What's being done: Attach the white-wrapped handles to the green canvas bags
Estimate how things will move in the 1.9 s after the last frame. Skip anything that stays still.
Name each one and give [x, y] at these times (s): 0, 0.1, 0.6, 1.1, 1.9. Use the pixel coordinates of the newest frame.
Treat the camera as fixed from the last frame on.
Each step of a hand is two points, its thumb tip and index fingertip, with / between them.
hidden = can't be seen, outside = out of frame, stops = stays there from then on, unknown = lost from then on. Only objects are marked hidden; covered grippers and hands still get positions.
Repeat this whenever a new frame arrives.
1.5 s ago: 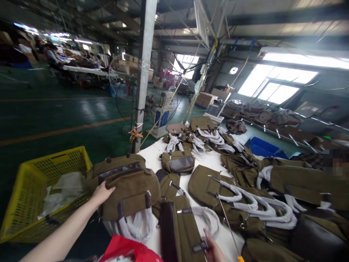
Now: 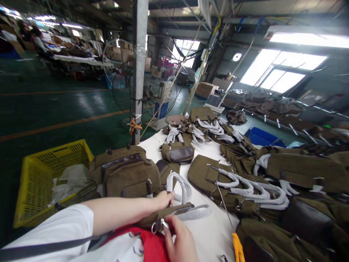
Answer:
right hand: [165, 227]/[162, 222] [166, 224]/[161, 221] [166, 225]/[165, 228] [167, 221]/[167, 229] [193, 226]/[187, 215]

